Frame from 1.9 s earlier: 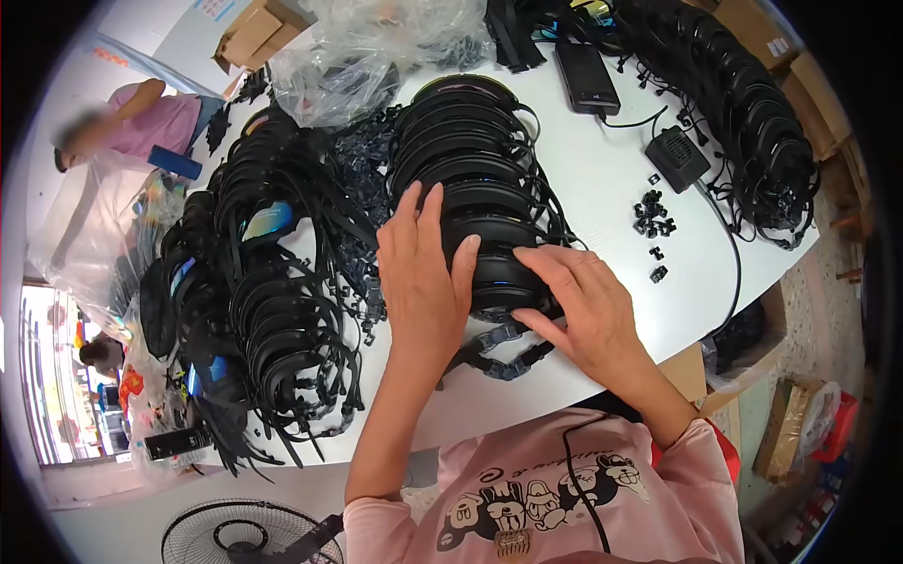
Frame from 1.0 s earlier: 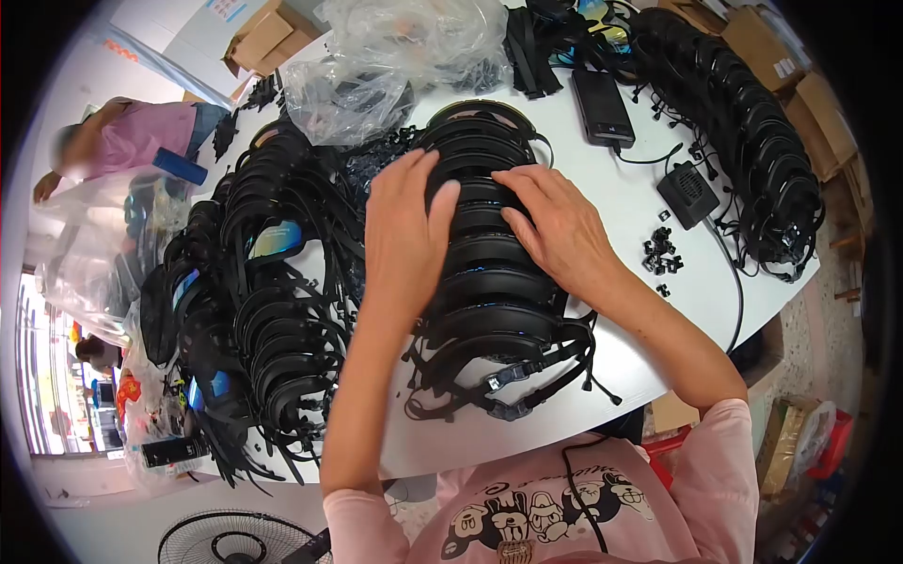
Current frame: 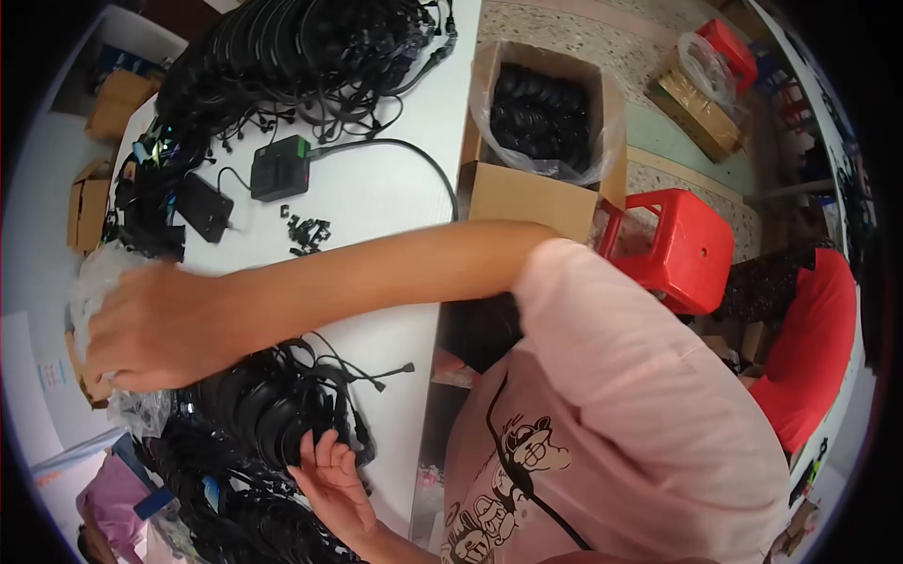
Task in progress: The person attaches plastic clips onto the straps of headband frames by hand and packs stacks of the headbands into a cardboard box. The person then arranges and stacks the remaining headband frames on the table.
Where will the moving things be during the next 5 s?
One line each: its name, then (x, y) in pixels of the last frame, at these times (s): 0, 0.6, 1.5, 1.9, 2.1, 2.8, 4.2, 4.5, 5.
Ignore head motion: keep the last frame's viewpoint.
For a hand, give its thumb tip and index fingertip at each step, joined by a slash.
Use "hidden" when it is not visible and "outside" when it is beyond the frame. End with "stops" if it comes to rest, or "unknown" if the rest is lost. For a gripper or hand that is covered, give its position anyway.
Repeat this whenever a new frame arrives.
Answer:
short stack of black headband frames: (298, 553) (298, 553) (298, 553) (298, 553) (298, 553) (302, 553) outside (269, 498) (634, 144)
plastic-lined cardboard box: (543, 134) (538, 127) (541, 161) (557, 186) (543, 173) stops
left hand: (289, 466)/(306, 428) (328, 444)/(326, 427) (331, 424)/(323, 416) (350, 463)/(348, 451) (358, 542)/(350, 536) (321, 560)/outside outside outside (563, 308)/(569, 280)
right hand: (133, 387)/(119, 370) (495, 138)/(510, 122) (530, 252)/(535, 235) (559, 221)/(555, 211) (556, 205)/(553, 205) (567, 230)/(557, 232) outside outside/(169, 548) (643, 154)/(646, 135)

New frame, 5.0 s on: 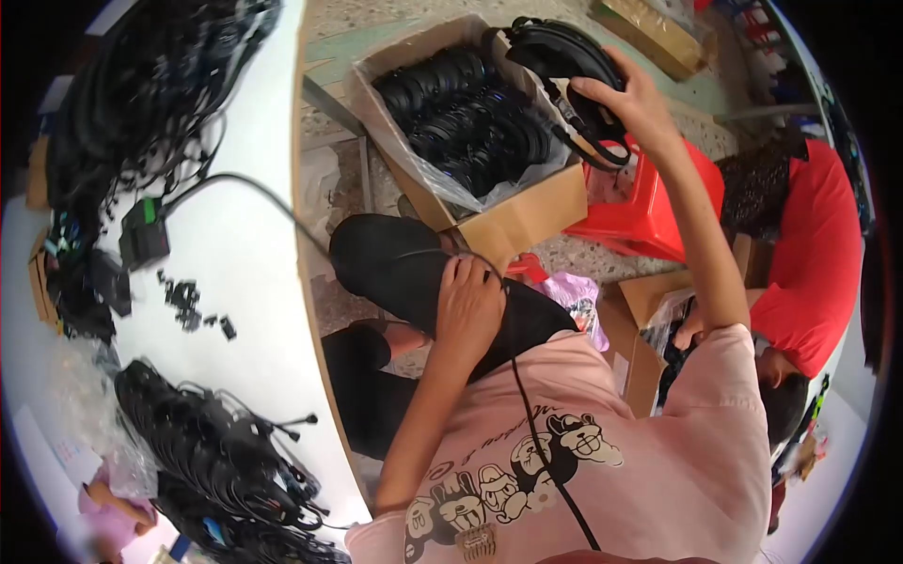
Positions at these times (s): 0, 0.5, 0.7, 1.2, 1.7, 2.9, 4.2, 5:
short stack of black headband frames: (564, 70) (494, 112) (501, 127) (505, 133) (506, 136) (457, 51) hidden hidden
left hand: (499, 294)/(502, 259) (486, 129)/(473, 118) (485, 132)/(479, 129) (498, 151)/(487, 161) (514, 144)/(492, 162) (460, 60)/(446, 78) (505, 232)/(500, 210) (229, 517)/(245, 475)
right hand: (576, 83)/(580, 56) (495, 128)/(512, 119) (503, 147)/(526, 135) (525, 137)/(538, 119) (520, 138)/(543, 132) (475, 52)/(497, 48) (508, 57)/(497, 47) (125, 421)/(113, 381)

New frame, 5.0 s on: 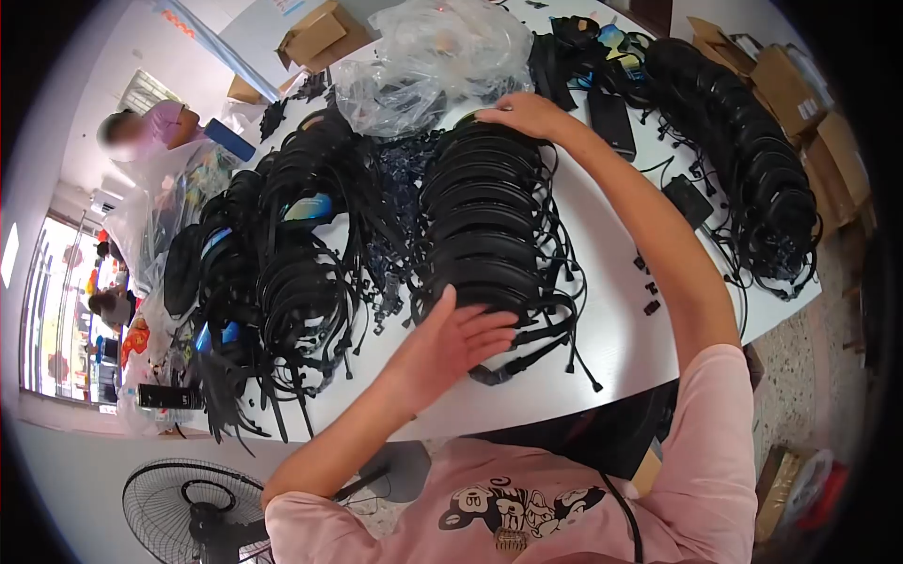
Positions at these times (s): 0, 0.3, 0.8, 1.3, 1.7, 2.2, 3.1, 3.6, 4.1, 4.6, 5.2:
long stack of black headband frames: (483, 219) (483, 221) (484, 234) (510, 255) (596, 255) (818, 425) (729, 375) (724, 347) stops
left hand: (443, 281)/(495, 304) (448, 276)/(499, 308) (448, 272)/(504, 291) (433, 294)/(493, 286) (428, 328)/(460, 279) (820, 370)/(830, 309) (734, 359)/(715, 364) (728, 351)/(717, 344) (714, 332)/(697, 331) (708, 364)/(724, 354) (702, 358)/(721, 352)
right hand: (477, 117)/(497, 100) (470, 143)/(483, 130) (483, 180)/(477, 154) (509, 185)/(486, 152) (676, 264)/(677, 136) unknown

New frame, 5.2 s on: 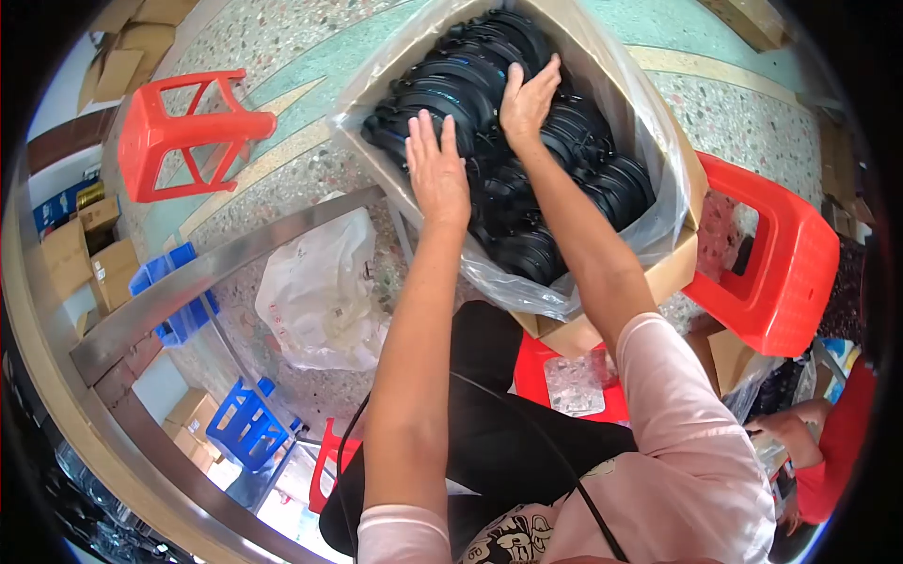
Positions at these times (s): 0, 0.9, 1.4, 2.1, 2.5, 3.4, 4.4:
short stack of black headband frames: hidden outside outside outside outside hidden (578, 130)
left hand: (461, 159)/(449, 116) outside outside outside outside unknown
right hand: (508, 63)/(559, 55) (481, 94)/(474, 60) unknown

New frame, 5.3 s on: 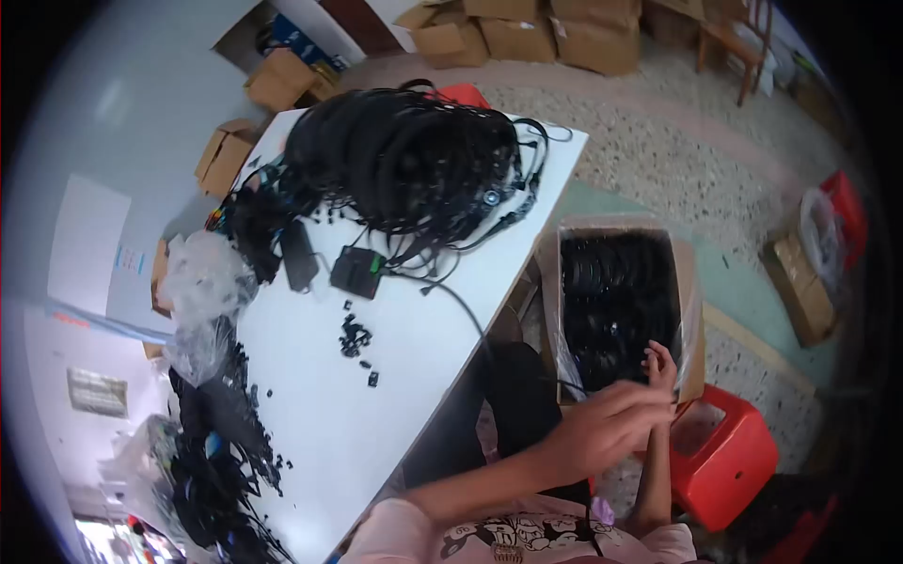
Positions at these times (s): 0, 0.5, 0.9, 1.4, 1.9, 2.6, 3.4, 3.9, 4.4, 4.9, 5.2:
curved long stack of black headband frames: (402, 155) (402, 155) (373, 144) (385, 136) (391, 131) (400, 126) (403, 124) (400, 128) (405, 137) (408, 149) (405, 148)
left hand: (646, 426)/(668, 411) (393, 214)/(432, 203) (389, 153)/(451, 149) (401, 153)/(453, 145) (405, 148)/(459, 142) (414, 144)/(466, 138) (421, 143)/(473, 137) (412, 145)/(468, 135) (387, 150)/(453, 147) (389, 160)/(446, 156) (374, 171)/(439, 176)
right hand: (652, 351)/(651, 341) (398, 123)/(382, 114) (377, 112)/(357, 102) (352, 102)/(350, 90) (332, 112)/(342, 102) (308, 102)/(316, 94) (293, 124)/(300, 113) (290, 136)/(305, 121) (292, 133)/(317, 117) (295, 138)/(320, 119) (295, 138)/(324, 121)

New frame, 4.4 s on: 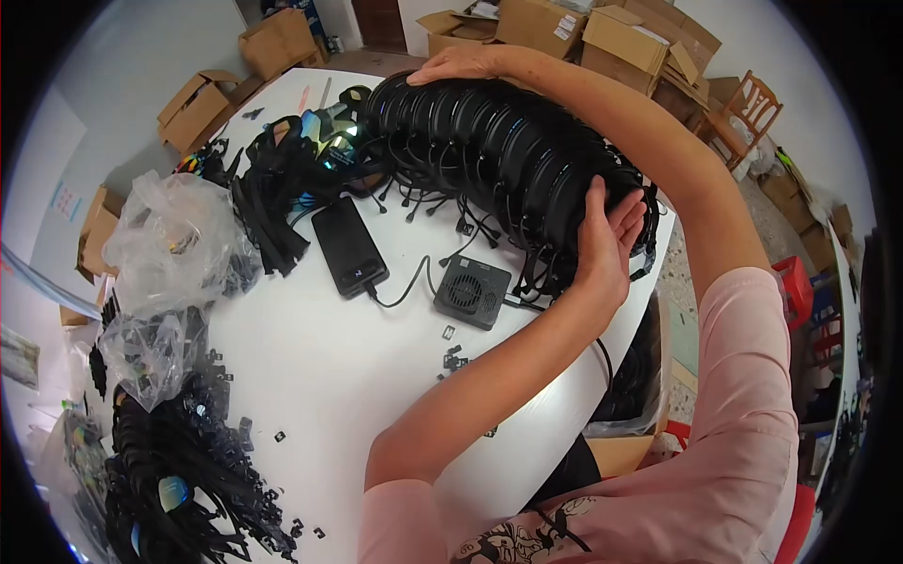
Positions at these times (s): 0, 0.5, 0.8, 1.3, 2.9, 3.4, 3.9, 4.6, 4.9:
curved long stack of black headband frames: (501, 148) (509, 160) (512, 157) (511, 150) hidden hidden (635, 369) (615, 363) (612, 362)
left hand: (592, 176)/(607, 192) (592, 188)/(608, 201) (597, 198)/(590, 215) (555, 168)/(585, 183) unknown

